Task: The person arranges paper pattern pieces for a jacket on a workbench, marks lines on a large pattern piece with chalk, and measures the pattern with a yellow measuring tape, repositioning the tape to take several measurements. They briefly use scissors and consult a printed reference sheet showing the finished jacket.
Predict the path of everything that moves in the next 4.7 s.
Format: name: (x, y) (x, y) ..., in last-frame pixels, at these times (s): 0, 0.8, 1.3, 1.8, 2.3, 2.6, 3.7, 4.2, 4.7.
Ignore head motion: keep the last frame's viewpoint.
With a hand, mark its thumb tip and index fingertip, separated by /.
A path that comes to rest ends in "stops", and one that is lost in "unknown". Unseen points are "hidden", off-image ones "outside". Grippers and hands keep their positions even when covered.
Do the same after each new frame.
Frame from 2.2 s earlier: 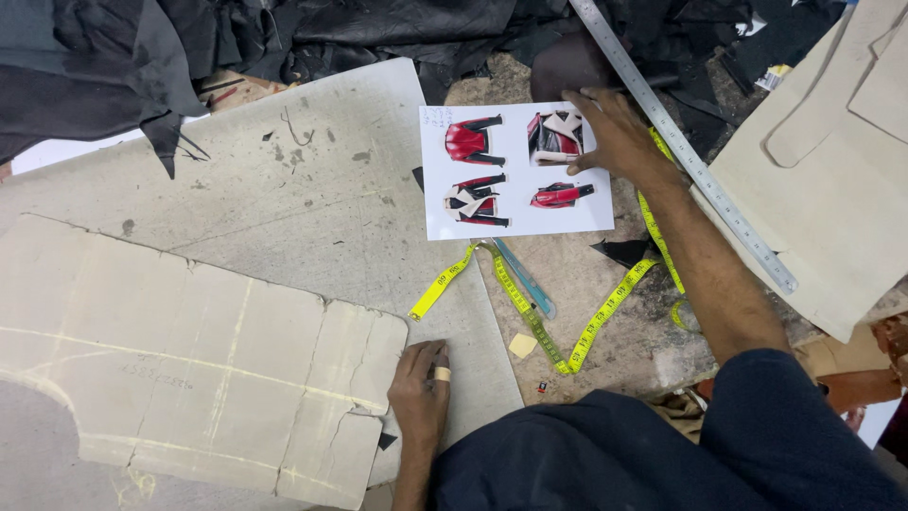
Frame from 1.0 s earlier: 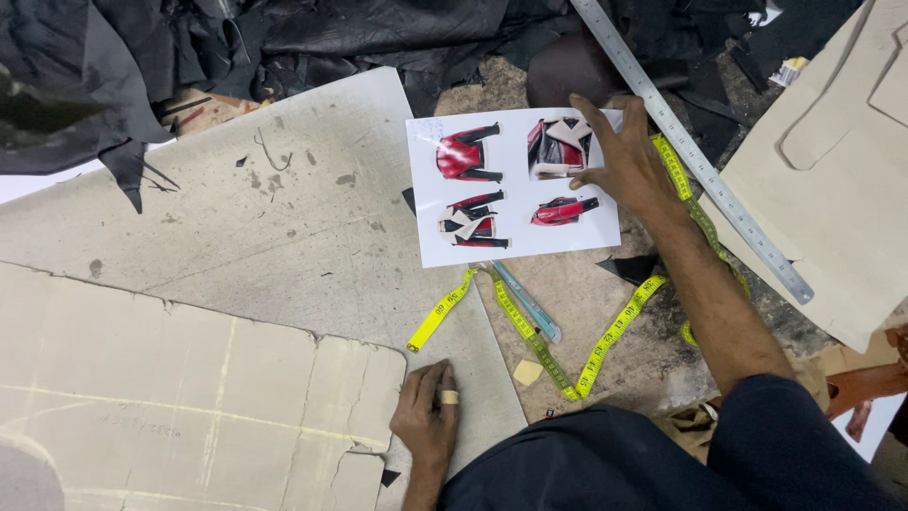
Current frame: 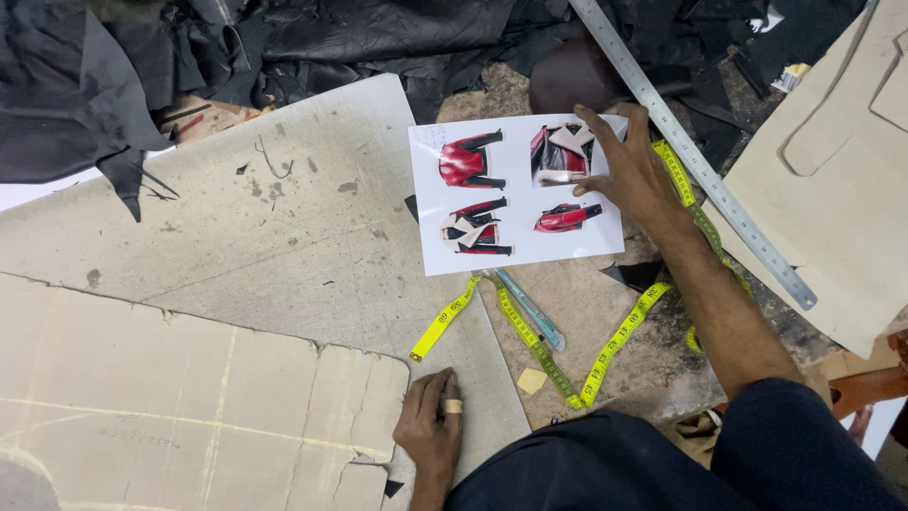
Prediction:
printed jacket reference sheet: (516, 193) (518, 191) (518, 191) (519, 188) (519, 184) (517, 179) (517, 177) (520, 182) (518, 174)
left hand: (451, 381)/(444, 371) (451, 380)/(445, 370) (450, 380)/(444, 369) (450, 379)/(446, 370) (451, 375)/(447, 367) (451, 375)/(447, 367) (278, 467)/(263, 465) (195, 508)/outside outside
right hand: (577, 197)/(578, 112) (577, 197)/(576, 114) (575, 197)/(577, 114) (577, 196)/(576, 113) (576, 192)/(579, 116) (575, 187)/(584, 119) (565, 177)/(576, 132) (577, 171)/(579, 133) (586, 170)/(581, 142)

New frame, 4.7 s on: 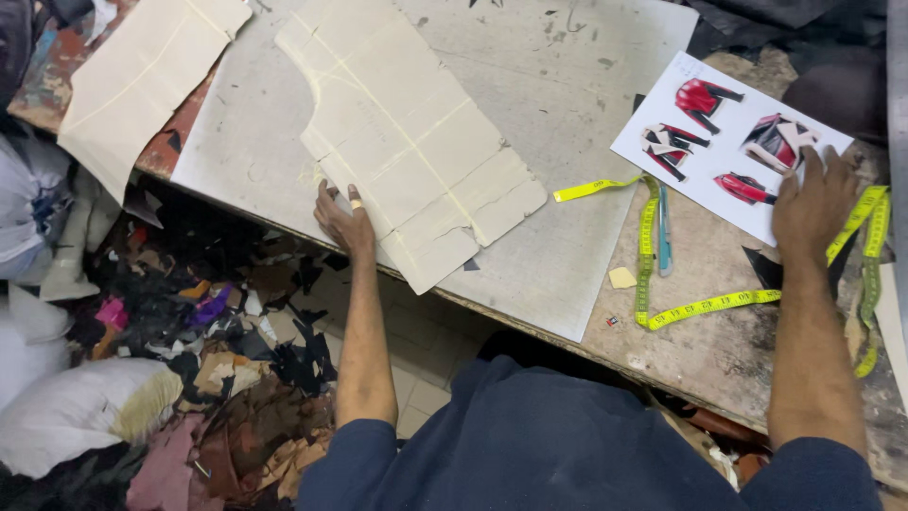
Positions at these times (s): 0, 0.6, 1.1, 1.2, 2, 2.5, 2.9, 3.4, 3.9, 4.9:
printed jacket reference sheet: (728, 146) (733, 146) (725, 148) (725, 147) (717, 146) (703, 148) (705, 149) (707, 150) (732, 145) (822, 104)
left hand: (352, 183)/(320, 174) (352, 184)/(321, 175) (351, 185)/(321, 175) (351, 184)/(319, 174) (340, 189)/(316, 177) (342, 192)/(318, 178) (347, 193)/(320, 181) (356, 194)/(324, 177) (356, 191)/(321, 175) (377, 188)/(351, 171)
right hand: (791, 175)/(807, 147) (797, 174)/(815, 153) (795, 169)/(815, 155) (795, 169)/(817, 155) (796, 166)/(825, 147) (807, 173)/(832, 151) (806, 172)/(832, 151) (800, 172)/(833, 149) (798, 169)/(826, 153) (492, 290)/(495, 237)

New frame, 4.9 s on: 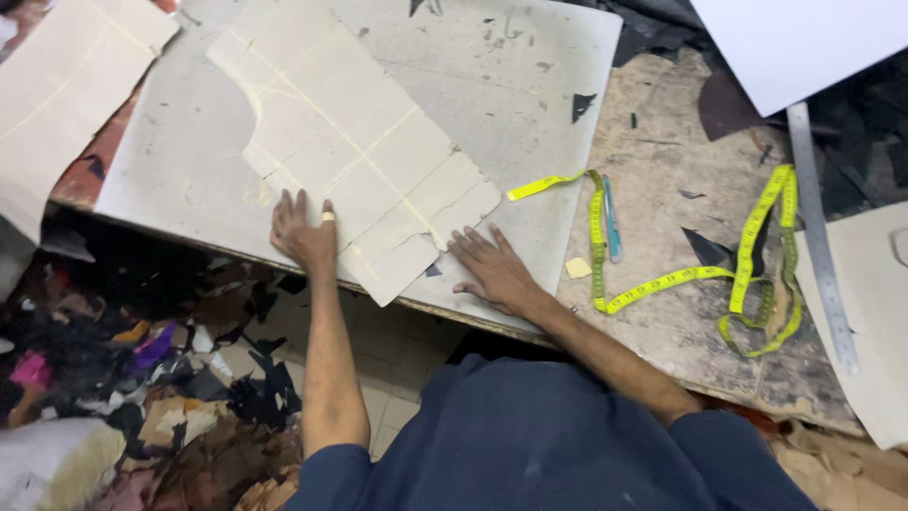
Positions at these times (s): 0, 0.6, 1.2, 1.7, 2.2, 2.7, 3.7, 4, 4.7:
black leather scrap with thin tail: (709, 250) (705, 253) (450, 227) (378, 180) (438, 232) (297, 97) (393, 202) (313, 116) (260, 69)
left hand: (329, 200)/(300, 185) (325, 206)/(303, 192) (373, 207)/(316, 173) (381, 218)/(324, 181) (380, 217)/(325, 182) (375, 214)/(321, 178) stops
right hand: (455, 291)/(453, 240) (710, 265)/(723, 256) (459, 224)/(457, 213) (389, 177)/(385, 174) (450, 229)/(433, 222) (308, 94)/(300, 90) (401, 199)/(377, 182) (323, 115)/(307, 105) (267, 66)/(268, 66)

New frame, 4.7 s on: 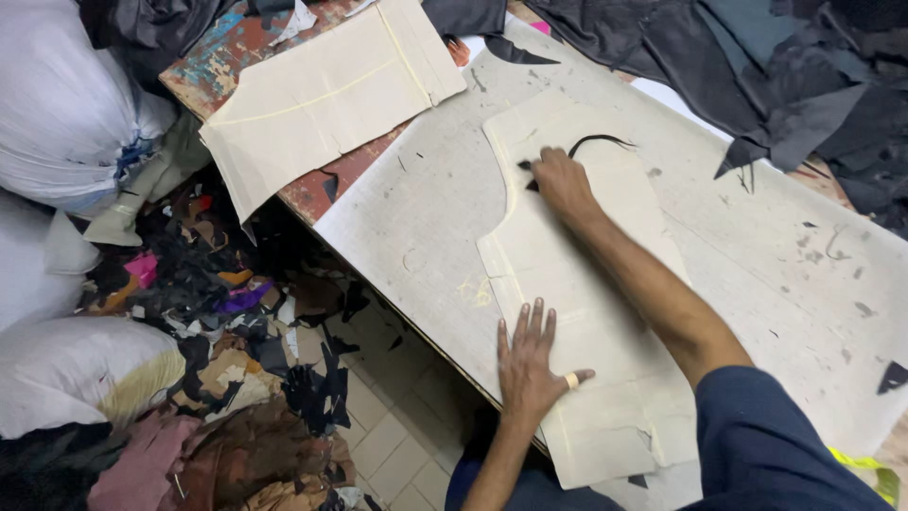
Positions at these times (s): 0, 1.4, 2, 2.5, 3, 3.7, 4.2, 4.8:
pale yellow tailor's chalk: hidden outside (718, 468) (722, 471) (723, 470) (708, 444) (668, 363) (610, 252)
black leather scrap with thin tail: (533, 173) outside stops
left hand: (594, 380)/(547, 312) (666, 477)/(669, 454) (664, 471)/(666, 452) (665, 474)/(668, 454) (665, 473)/(667, 453) (695, 503)/(684, 452) (691, 504)/(684, 454) outside/(680, 459)
right hand: (541, 171)/(541, 171) outside (697, 448)/(700, 429) (703, 459)/(707, 434) (703, 459)/(705, 432) (691, 438)/(693, 414) (657, 363)/(660, 341) (605, 257)/(606, 238)

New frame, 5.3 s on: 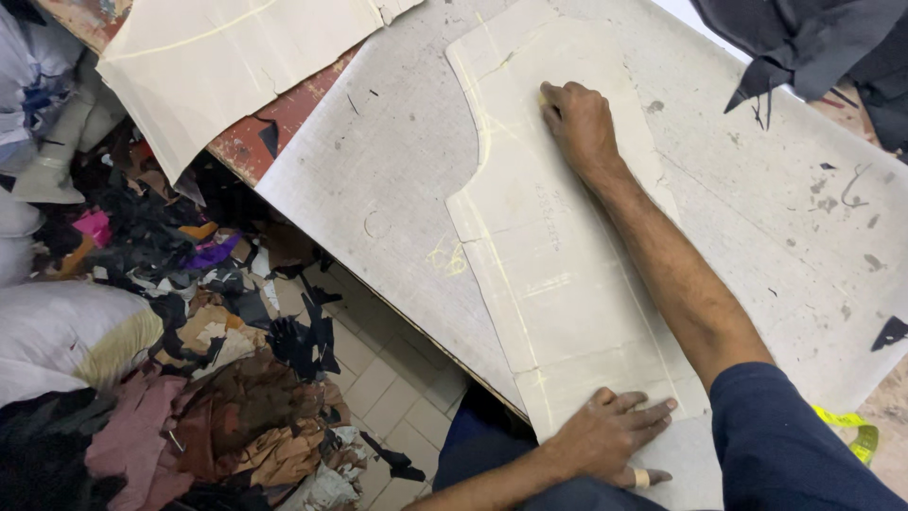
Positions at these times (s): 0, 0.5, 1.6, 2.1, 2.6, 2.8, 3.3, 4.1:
large beige pattern piece with armhole curve: (567, 234) (567, 234) (568, 221) (599, 227) (618, 246) (615, 244) (601, 237) (610, 239)
pale yellow tailor's chalk: (543, 98) (501, 22) (824, 510) (793, 506) (751, 418) (743, 349) (763, 324) (704, 377)
left hand: (664, 484)/(661, 420) (650, 446)/(664, 430) (532, 418)/(510, 400) (628, 438)/(614, 402) (619, 443)/(653, 427) (591, 388)/(610, 378) (591, 378)/(605, 364) (618, 397)/(633, 384)
right hand: (545, 110)/(545, 87) (506, 33)/(504, 7) (804, 497)/(822, 481) (768, 485)/(783, 465) (731, 403)/(747, 384) (729, 338)/(748, 323) (748, 315)/(773, 305) (683, 377)/(707, 368)

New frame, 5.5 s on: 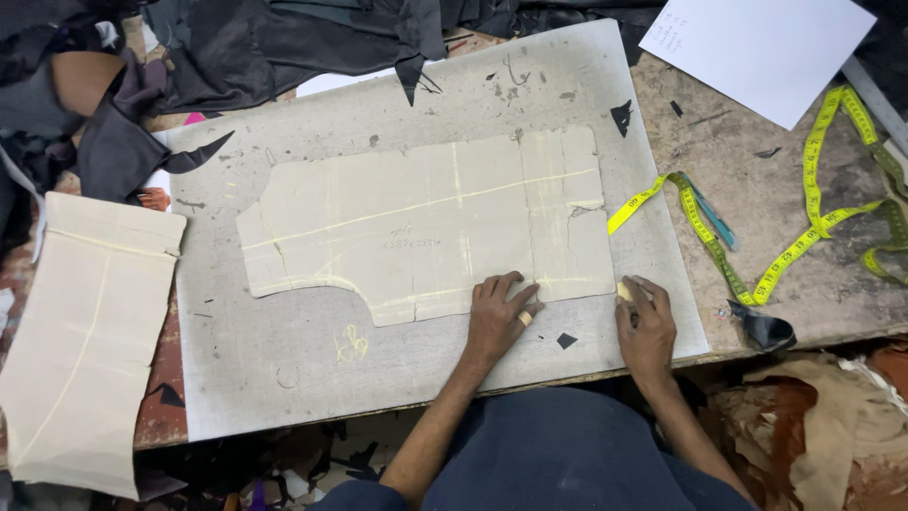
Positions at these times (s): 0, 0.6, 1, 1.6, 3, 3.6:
printed jacket reference sheet: (759, 45) (759, 45) (759, 45) (732, 81) (715, 92) (697, 95)
pale yellow tailor's chalk: (624, 290) (770, 221) (802, 204) stops
left hand: (540, 308)/(534, 286) (604, 299)/(593, 280) (712, 304)/(713, 288) (715, 253)/(719, 239) (606, 21)/(593, 13) (588, 38)/(586, 24)
right hand: (619, 301)/(625, 279) (746, 233)/(769, 206) (822, 109)/(836, 91) (738, 173)/(722, 158) (675, 172)/(680, 134) (662, 177)/(664, 144)

